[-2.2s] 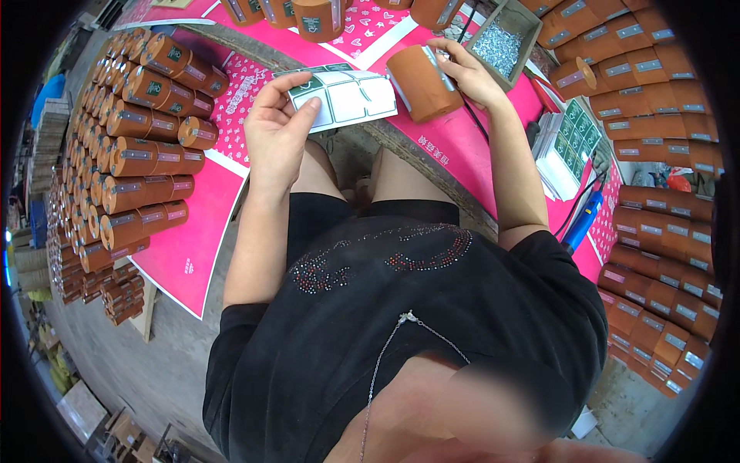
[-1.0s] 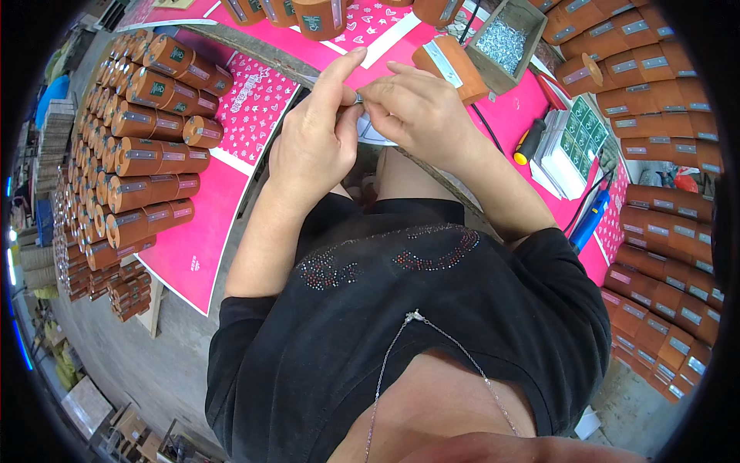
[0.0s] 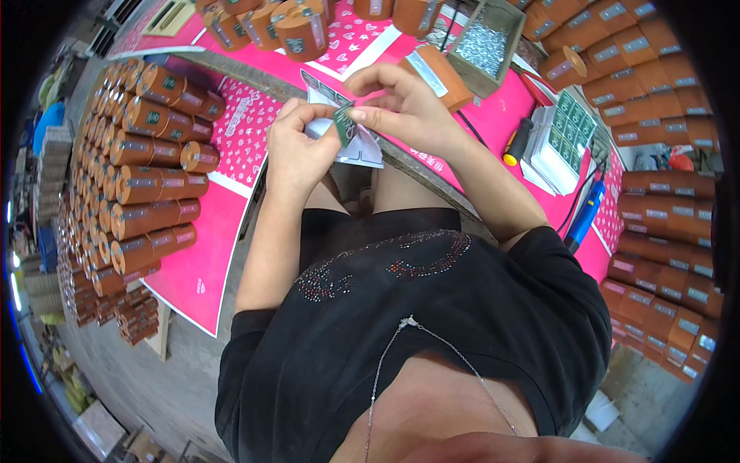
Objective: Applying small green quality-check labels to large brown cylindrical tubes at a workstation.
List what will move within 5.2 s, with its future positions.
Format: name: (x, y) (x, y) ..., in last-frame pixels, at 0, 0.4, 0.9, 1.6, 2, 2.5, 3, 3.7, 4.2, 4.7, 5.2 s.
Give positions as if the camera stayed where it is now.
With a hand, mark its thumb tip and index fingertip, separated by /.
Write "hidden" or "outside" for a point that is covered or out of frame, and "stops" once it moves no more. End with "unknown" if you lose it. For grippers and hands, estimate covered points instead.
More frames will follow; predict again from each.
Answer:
white backing sheet with green labels: (347, 130) (377, 189) (377, 146) (378, 151) (389, 144) (392, 144) (394, 144) (399, 145) (397, 144) (395, 143) (349, 138)
brown cylindrical tube: (437, 79) (437, 79) (423, 85) (417, 86) (420, 87) (421, 87) (421, 88) (422, 86) (417, 86) (415, 80) outside
small green label: (345, 125) (442, 52) (437, 78) (436, 74) (429, 76) (423, 83) (423, 83) (422, 82) (423, 83) (423, 83) outside
small green label: hidden hidden (393, 168) (401, 176) (415, 171) (412, 171) (409, 170) (416, 171) (417, 172) (416, 168) (378, 147)
left hand: (341, 122)/(332, 114) (383, 133)/(379, 142) (407, 104)/(381, 61) (405, 97)/(393, 80) (408, 89)/(402, 74) (417, 92)/(405, 74) (423, 93)/(404, 77) (422, 94)/(403, 76) (404, 76)/(401, 74) (398, 73)/(403, 72) (331, 97)/(323, 83)
right hand: (354, 116)/(356, 103) (453, 52)/(449, 49) (452, 70)/(448, 70) (444, 64)/(438, 68) (426, 64)/(429, 66) (417, 72)/(423, 73) (416, 75)/(422, 75) (436, 69)/(437, 43) (432, 118)/(427, 76) (413, 104)/(422, 52) outside

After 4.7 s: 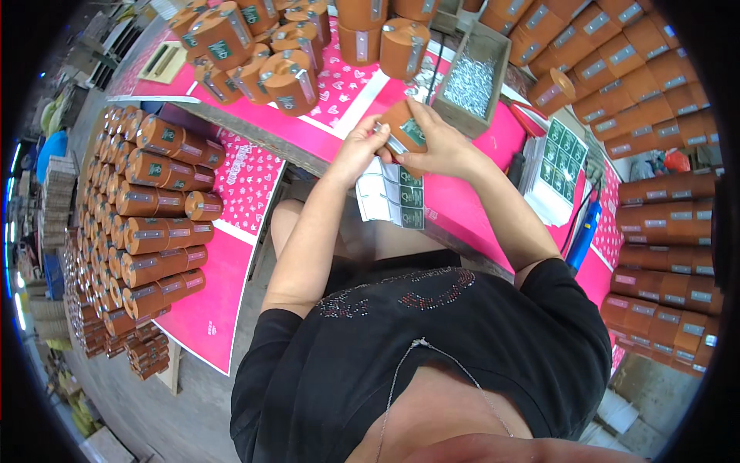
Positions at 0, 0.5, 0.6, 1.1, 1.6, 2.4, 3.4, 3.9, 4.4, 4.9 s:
white backing sheet with green labels: (390, 193) (345, 192) (349, 181) (352, 177) (336, 185) (328, 182) (351, 188) (349, 198) stops
brown cylindrical tube: (405, 130) (335, 30) (293, 6) (269, 18) (269, 18) hidden hidden hidden hidden hidden
small green label: (413, 132) (324, 25) (302, 4) (272, 31) (272, 31) hidden hidden hidden hidden hidden
brown cylindrical tube: (362, 9) (362, 9) (362, 9) (362, 9) outside (412, 137) stops
small green label: (412, 216) (374, 200) (380, 184) (367, 159) (350, 171) (344, 159) (375, 152) (364, 162) (353, 159) (359, 158)
left hand: (388, 124)/(393, 120) (325, 154)/(317, 137) (326, 164)/(316, 142) (324, 187)/(330, 167) (319, 183)/(312, 166) (308, 184)/(283, 149) (353, 195)/(334, 167) (349, 194)/(332, 161) (350, 189)/(338, 192) (348, 185)/(341, 166)
right hand: (405, 155)/(410, 99) (320, 46)/outside (274, 25)/outside (284, 22)/outside outside (392, 97)/(405, 93) (364, 151)/(365, 120) (366, 149)/(364, 128) (359, 164)/(359, 137) (364, 160)/(358, 137)

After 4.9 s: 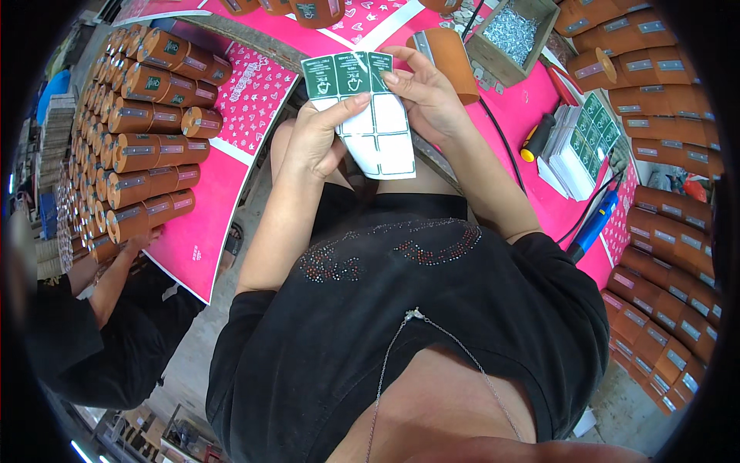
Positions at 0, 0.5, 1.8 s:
white backing sheet with green labels: (363, 113) (354, 107) (332, 91)
small green label: (382, 72) (379, 72) (382, 52)
left hand: (364, 98)/(359, 79) (360, 97)/(356, 79) (317, 90)/(333, 82)
right hand: (387, 74)/(384, 52) (390, 81)/(403, 63) (391, 69)/(394, 60)

